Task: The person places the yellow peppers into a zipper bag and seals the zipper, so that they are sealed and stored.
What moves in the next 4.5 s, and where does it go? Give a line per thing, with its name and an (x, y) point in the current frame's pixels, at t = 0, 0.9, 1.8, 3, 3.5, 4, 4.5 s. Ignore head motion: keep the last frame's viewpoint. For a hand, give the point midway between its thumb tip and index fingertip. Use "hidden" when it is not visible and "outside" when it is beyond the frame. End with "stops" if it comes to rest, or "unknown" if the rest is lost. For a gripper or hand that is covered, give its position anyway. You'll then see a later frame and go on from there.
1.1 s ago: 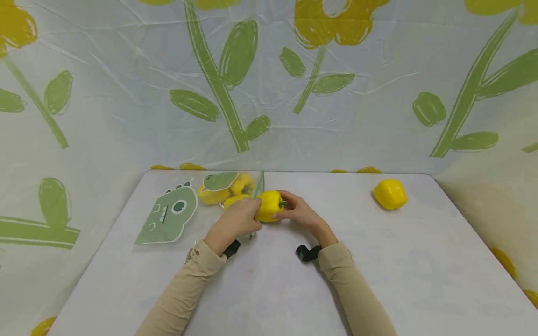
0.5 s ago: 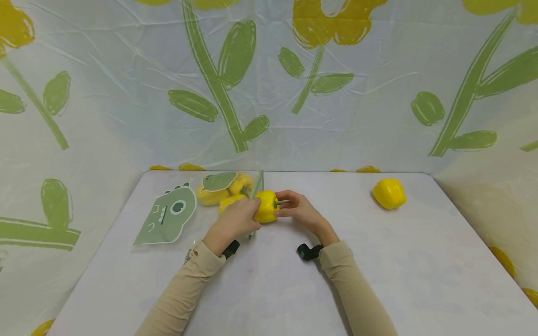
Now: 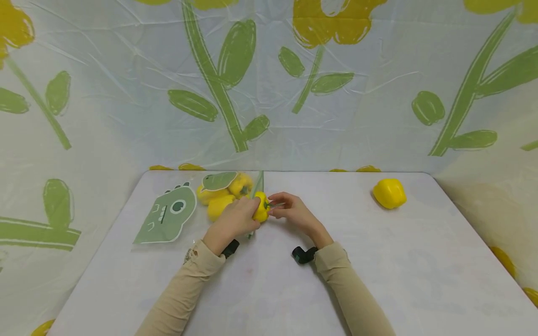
yellow bell pepper: (258, 207) (256, 207) (244, 204) (236, 204) stops
right hand: (270, 207) (270, 208) (263, 209) (262, 210) (260, 211) (276, 203) (348, 174)

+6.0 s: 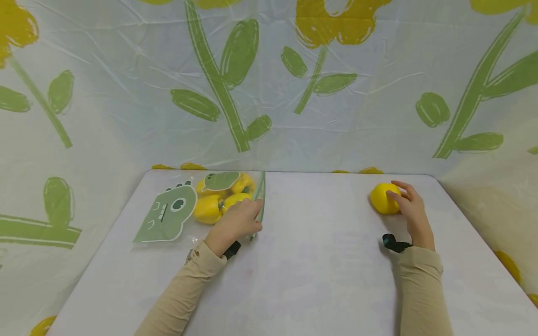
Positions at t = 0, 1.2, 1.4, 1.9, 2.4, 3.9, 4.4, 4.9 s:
yellow bell pepper: (385, 198) (352, 191) (333, 187) (290, 192) (268, 197) (255, 198) (248, 197) (242, 199)
right hand: (393, 185) (360, 181) (340, 178) (295, 184) (273, 190) (274, 202) (274, 204) (271, 210)

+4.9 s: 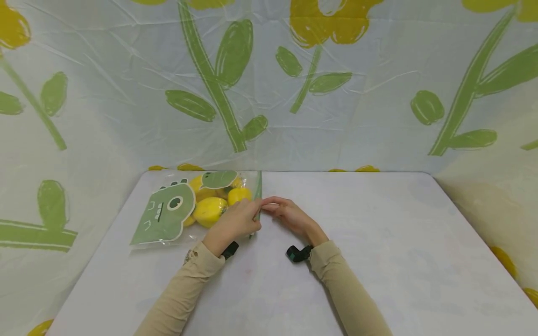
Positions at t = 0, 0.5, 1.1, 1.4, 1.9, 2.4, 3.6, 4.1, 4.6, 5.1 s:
left hand: (258, 219) (259, 220) (257, 220) (255, 219) (263, 214) (247, 230) (256, 237) (256, 238) (257, 240) (255, 235)
right hand: (269, 210) (268, 211) (266, 209) (265, 209) (265, 215) (257, 236) (261, 242) (260, 237) (258, 221) (259, 223)

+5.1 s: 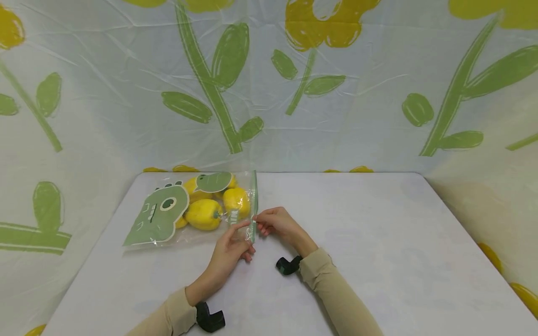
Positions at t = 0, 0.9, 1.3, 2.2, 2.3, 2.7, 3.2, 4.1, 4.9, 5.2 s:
right hand: (255, 223) (255, 224) (254, 218) (256, 210) (256, 211) (256, 202) (258, 185) (261, 194) (261, 211) (259, 213)

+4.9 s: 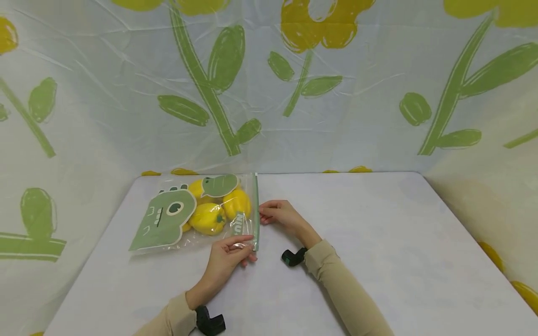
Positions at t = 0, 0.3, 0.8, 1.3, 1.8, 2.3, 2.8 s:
clear zipper bag with green dinosaur print: (199, 213) (200, 212) (200, 213) (200, 213) (208, 213) (249, 210) (273, 207)
yellow bell pepper: (208, 218) (208, 218) (208, 218) (208, 218) (213, 219) (255, 216) (278, 213)
yellow bell pepper: (237, 204) (237, 204) (237, 204) (237, 204) (242, 205) (282, 204) (304, 202)
left hand: (254, 244) (250, 243) (169, 202) (150, 203) (161, 209) (205, 204) (225, 200)
right hand: (259, 212) (257, 214) (257, 214) (258, 214) (264, 213) (305, 211) (327, 210)

